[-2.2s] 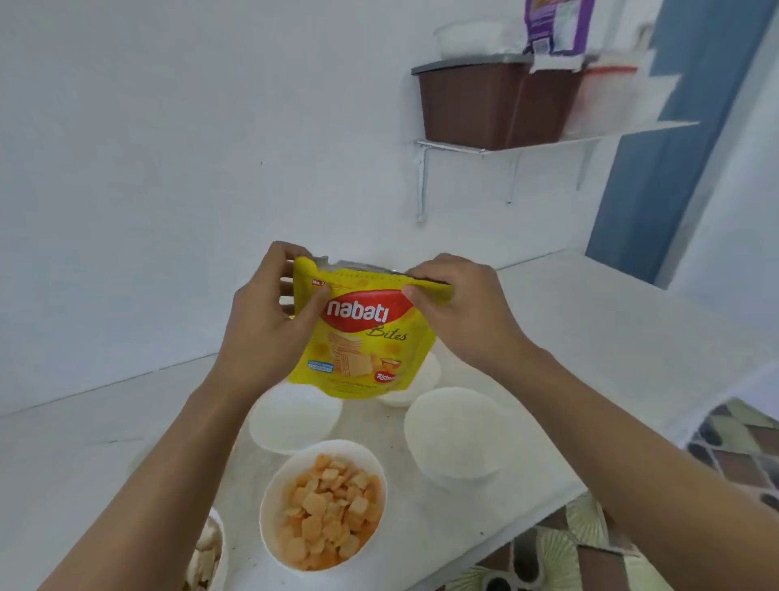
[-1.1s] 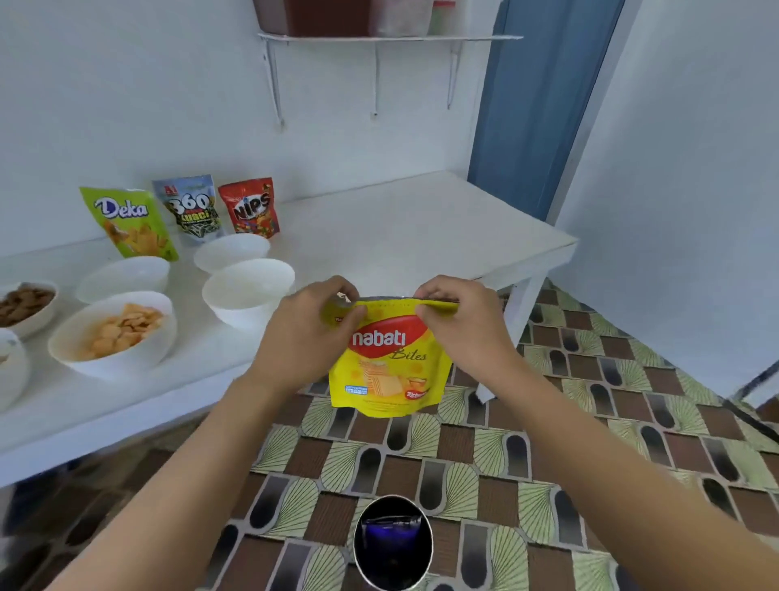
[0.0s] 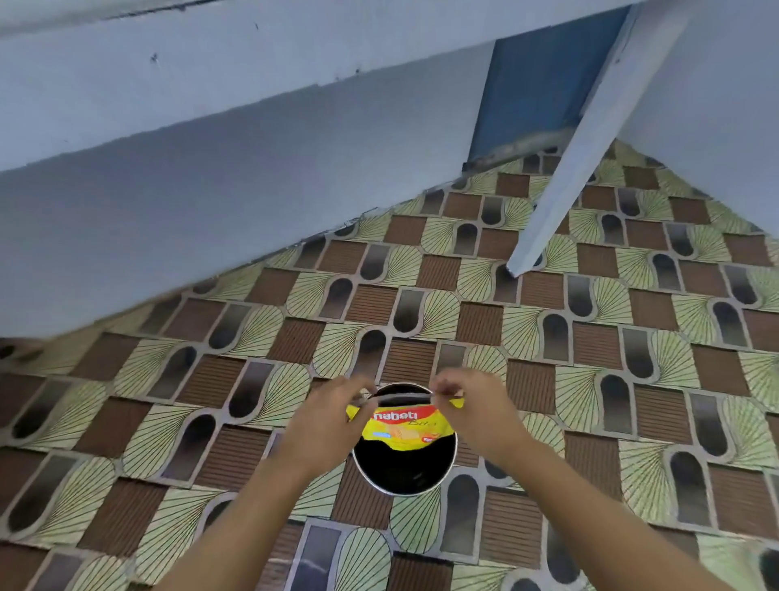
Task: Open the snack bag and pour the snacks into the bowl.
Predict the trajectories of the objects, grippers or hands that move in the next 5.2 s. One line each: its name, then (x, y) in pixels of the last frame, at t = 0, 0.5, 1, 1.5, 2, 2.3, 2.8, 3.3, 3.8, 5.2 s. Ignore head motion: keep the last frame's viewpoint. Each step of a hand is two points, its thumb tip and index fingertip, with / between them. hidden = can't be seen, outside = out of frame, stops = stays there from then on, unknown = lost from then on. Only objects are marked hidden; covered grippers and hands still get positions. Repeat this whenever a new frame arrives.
yellow Nabati snack bag: (405, 424) (388, 467) hidden hidden hidden hidden hidden hidden hidden hidden
left hand: (377, 403)/(379, 394) (298, 132)/(296, 166) unknown
right hand: (435, 399)/(429, 396) (418, 190)/(406, 186) unknown

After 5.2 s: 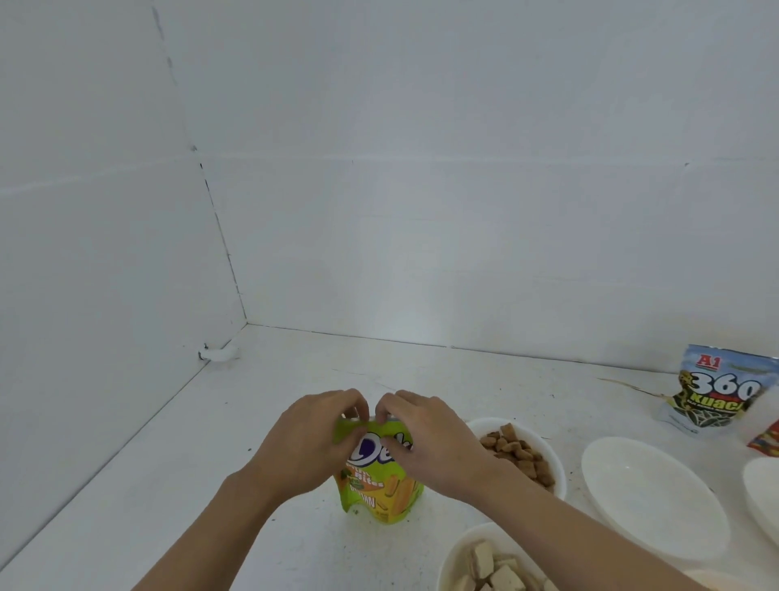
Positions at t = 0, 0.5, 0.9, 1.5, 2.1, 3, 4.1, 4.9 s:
green Deka snack bag: (380, 472) (375, 470) (370, 473) (363, 478) (361, 484) (361, 481) (350, 465) (374, 450)
left hand: (368, 424)/(365, 423) (363, 420)/(359, 423) (359, 418)/(359, 427) (350, 422)/(349, 429) (350, 453)/(354, 446) (352, 420)/(352, 433) (324, 406)/(331, 398) (353, 382)/(349, 392)
right hand: (380, 432)/(376, 418) (376, 422)/(377, 418) (374, 424)/(372, 423) (365, 429)/(364, 434) (365, 435)/(363, 441) (356, 430)/(361, 428) (364, 442)/(359, 441) (383, 424)/(381, 424)

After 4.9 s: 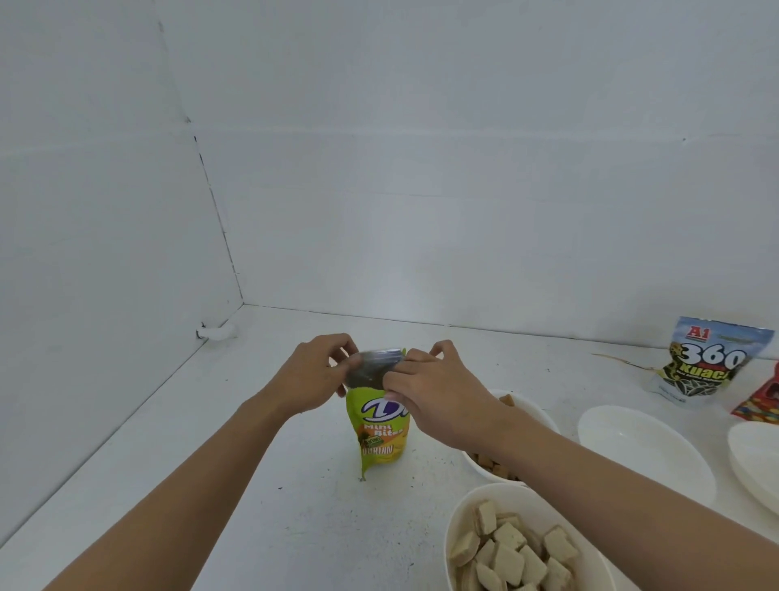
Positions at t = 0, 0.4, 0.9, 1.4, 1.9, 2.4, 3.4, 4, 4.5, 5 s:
green Deka snack bag: (380, 418) (376, 432) (372, 439) (405, 370) (517, 321) (628, 340) (636, 390) (642, 375) (652, 379) (653, 375)
left hand: (359, 352)/(354, 362) (333, 374)/(356, 392) (353, 427)/(361, 402) (385, 382)/(378, 347) (466, 331)/(473, 316) (570, 342)/(575, 330) (595, 359)/(624, 346) (604, 332)/(634, 319) (624, 341)/(647, 328) (640, 328)/(666, 317)
right hand: (390, 390)/(388, 390) (382, 407)/(345, 385) (363, 401)/(332, 403) (405, 314)/(386, 327) (552, 272)/(538, 274) (676, 296)/(675, 286) (658, 392)/(687, 382) (669, 375)/(680, 367) (673, 371)/(688, 376) (679, 368)/(688, 378)

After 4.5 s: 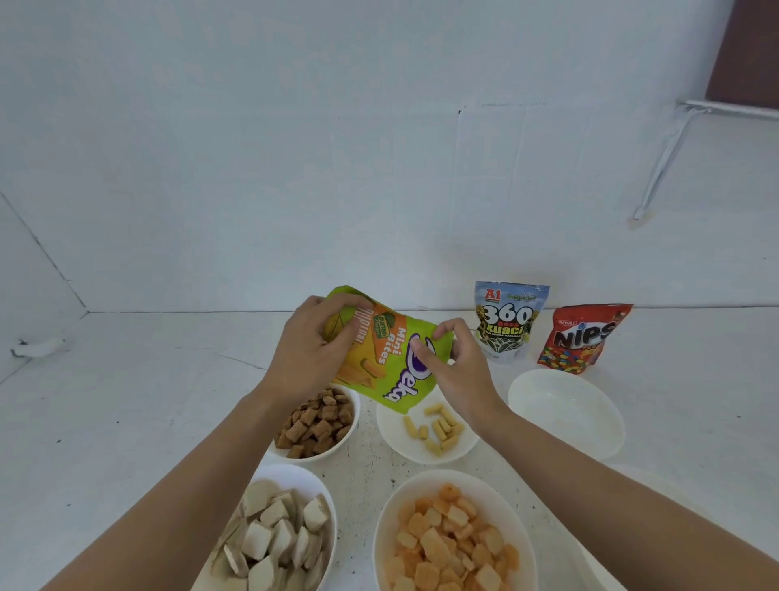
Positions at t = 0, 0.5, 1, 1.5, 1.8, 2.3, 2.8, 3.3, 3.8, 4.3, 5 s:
green Deka snack bag: (388, 349) (388, 345) (389, 340) (402, 342) (406, 323) (404, 343) (407, 342) (394, 336) (388, 373) (397, 341) (442, 361)
left hand: (356, 316)/(372, 302) (365, 303)/(382, 291) (366, 301)/(379, 289) (394, 318)/(399, 291) (405, 291)/(414, 264) (396, 316)/(407, 287) (393, 343)/(405, 288) (374, 336)/(342, 286) (376, 347)/(360, 331) (398, 282)/(388, 295) (440, 281)/(432, 267)
right hand: (413, 338)/(433, 341) (418, 335)/(436, 342) (418, 332)/(435, 336) (429, 331)/(444, 343) (435, 310)/(446, 331) (425, 333)/(442, 349) (409, 376)/(447, 340) (398, 369)/(421, 327) (408, 381)/(404, 334) (404, 337)/(410, 297) (464, 290)/(471, 287)

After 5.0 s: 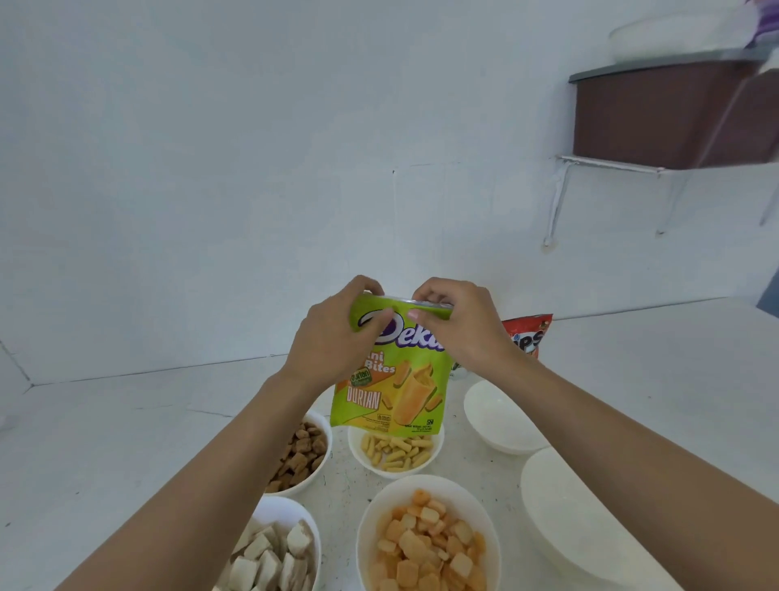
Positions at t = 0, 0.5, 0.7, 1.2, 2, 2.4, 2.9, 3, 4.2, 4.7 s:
green Deka snack bag: (394, 367) (434, 399) (477, 453) outside outside outside outside outside hidden hidden
left hand: (388, 305)/(380, 295) (412, 309)/(410, 318) (443, 342)/(440, 354) (677, 492)/(671, 504) outside outside outside outside (540, 479)/(545, 495) (445, 353)/(443, 364)
right hand: (408, 311)/(413, 308) (449, 327)/(459, 322) (493, 364)/(502, 359) (763, 521)/outside outside outside outside outside (642, 465)/(640, 468) (504, 356)/(506, 359)

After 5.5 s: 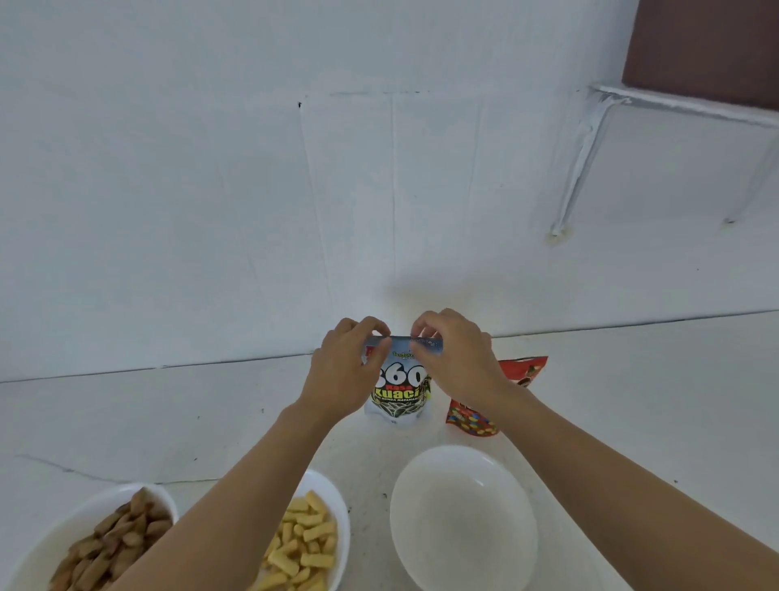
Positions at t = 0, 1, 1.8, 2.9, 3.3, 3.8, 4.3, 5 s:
blue 360 Kuaci snack bag: (400, 379) (353, 441) outside outside outside (693, 589) (681, 577) (693, 572)
left hand: (386, 337)/(387, 333) (299, 352)/(315, 352) outside outside (743, 566)/(743, 558) (695, 512)/(671, 521) (668, 501)/(660, 510) (671, 501)/(656, 503)
right hand: (410, 337)/(411, 334) (392, 348)/(382, 344) outside outside outside (735, 546)/(729, 549) (707, 533)/(687, 514) (730, 527)/(759, 527)

